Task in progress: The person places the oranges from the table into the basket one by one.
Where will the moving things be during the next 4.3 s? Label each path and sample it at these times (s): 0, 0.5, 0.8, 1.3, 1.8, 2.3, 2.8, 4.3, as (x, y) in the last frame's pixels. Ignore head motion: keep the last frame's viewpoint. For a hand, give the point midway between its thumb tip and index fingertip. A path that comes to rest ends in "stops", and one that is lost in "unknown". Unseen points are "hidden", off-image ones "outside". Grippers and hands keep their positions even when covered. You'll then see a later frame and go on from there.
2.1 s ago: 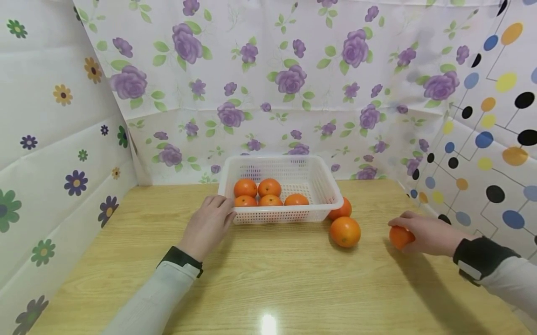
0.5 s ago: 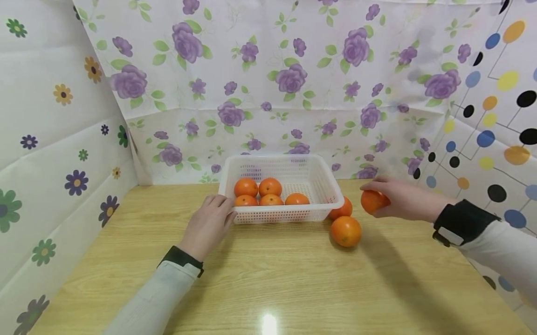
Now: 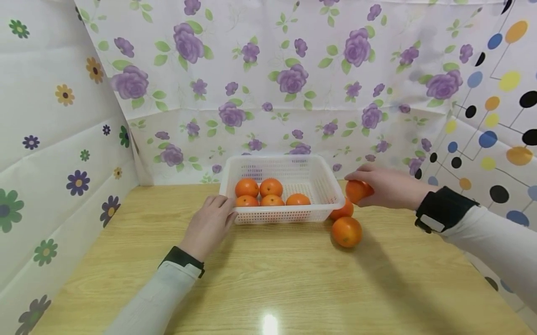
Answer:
orange: (359, 191) (342, 178) (332, 174) (312, 171) (303, 171) (298, 173) hidden (293, 188)
right hand: (346, 193) (331, 179) (320, 176) (302, 172) (294, 172) (289, 172) unknown

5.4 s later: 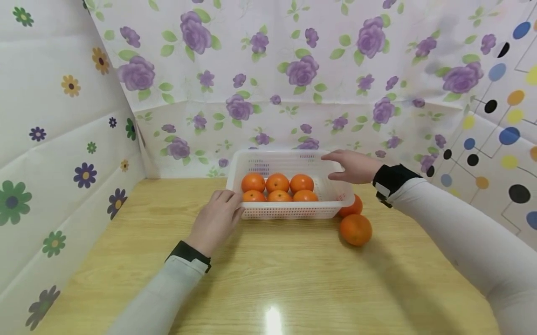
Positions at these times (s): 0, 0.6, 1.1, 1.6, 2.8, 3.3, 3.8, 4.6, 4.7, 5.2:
orange: (350, 206) (350, 206) (350, 206) (350, 206) (350, 205) (351, 204) (353, 201) (366, 184) (367, 182) (360, 165)
right hand: (320, 169) (344, 173) (352, 182) (350, 192) (339, 205) (340, 205) (341, 203) (356, 181) (357, 179) (350, 163)

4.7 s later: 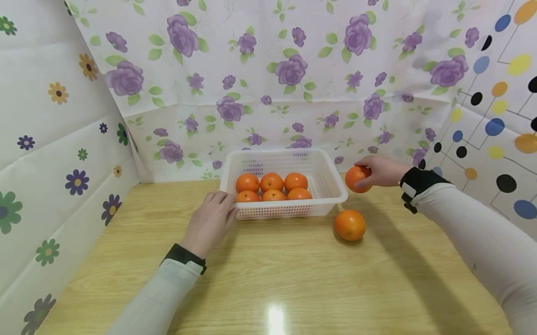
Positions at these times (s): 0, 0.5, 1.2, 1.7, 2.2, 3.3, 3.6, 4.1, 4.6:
orange: (358, 179) (351, 161) (322, 165) (312, 172) (313, 173) (312, 186) stops
right hand: (349, 176) (341, 160) (314, 163) (304, 172) (305, 173) (317, 176) (327, 182) (335, 196) (341, 209)

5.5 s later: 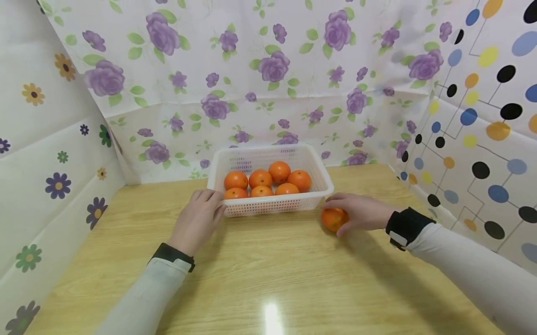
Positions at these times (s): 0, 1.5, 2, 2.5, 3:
large orange: (336, 218) (345, 210) (343, 207) (332, 193) (301, 174)
right hand: (324, 220) (332, 214) (329, 212) (319, 198) (293, 178)

